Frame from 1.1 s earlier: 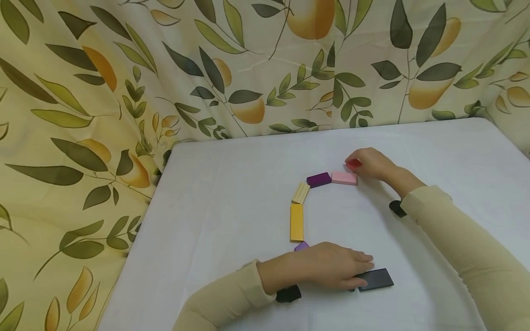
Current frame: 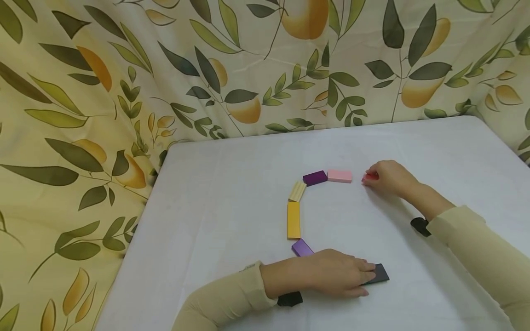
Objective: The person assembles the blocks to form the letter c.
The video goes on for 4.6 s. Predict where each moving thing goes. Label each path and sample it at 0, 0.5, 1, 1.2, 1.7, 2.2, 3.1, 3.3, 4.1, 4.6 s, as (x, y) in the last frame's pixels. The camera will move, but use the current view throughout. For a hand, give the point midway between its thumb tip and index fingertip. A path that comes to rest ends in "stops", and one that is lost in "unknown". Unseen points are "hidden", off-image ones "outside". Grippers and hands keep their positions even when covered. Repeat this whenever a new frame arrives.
red-pink block: (371, 177) (375, 185) (381, 195) (382, 199) (386, 209) (389, 218) (395, 235) (395, 240) (397, 253) (395, 259)
right hand: (374, 180) (379, 187) (383, 196) (386, 200) (390, 209) (393, 219) (399, 236) (399, 242) (400, 254) (398, 261)

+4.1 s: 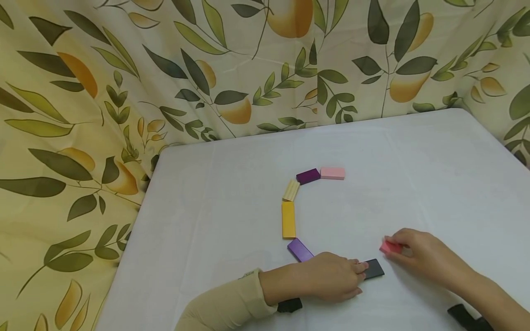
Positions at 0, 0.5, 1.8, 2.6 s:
red-pink block: (391, 247) (389, 253) (388, 260) (387, 261)
right hand: (394, 248) (392, 255) (388, 261) (388, 262)

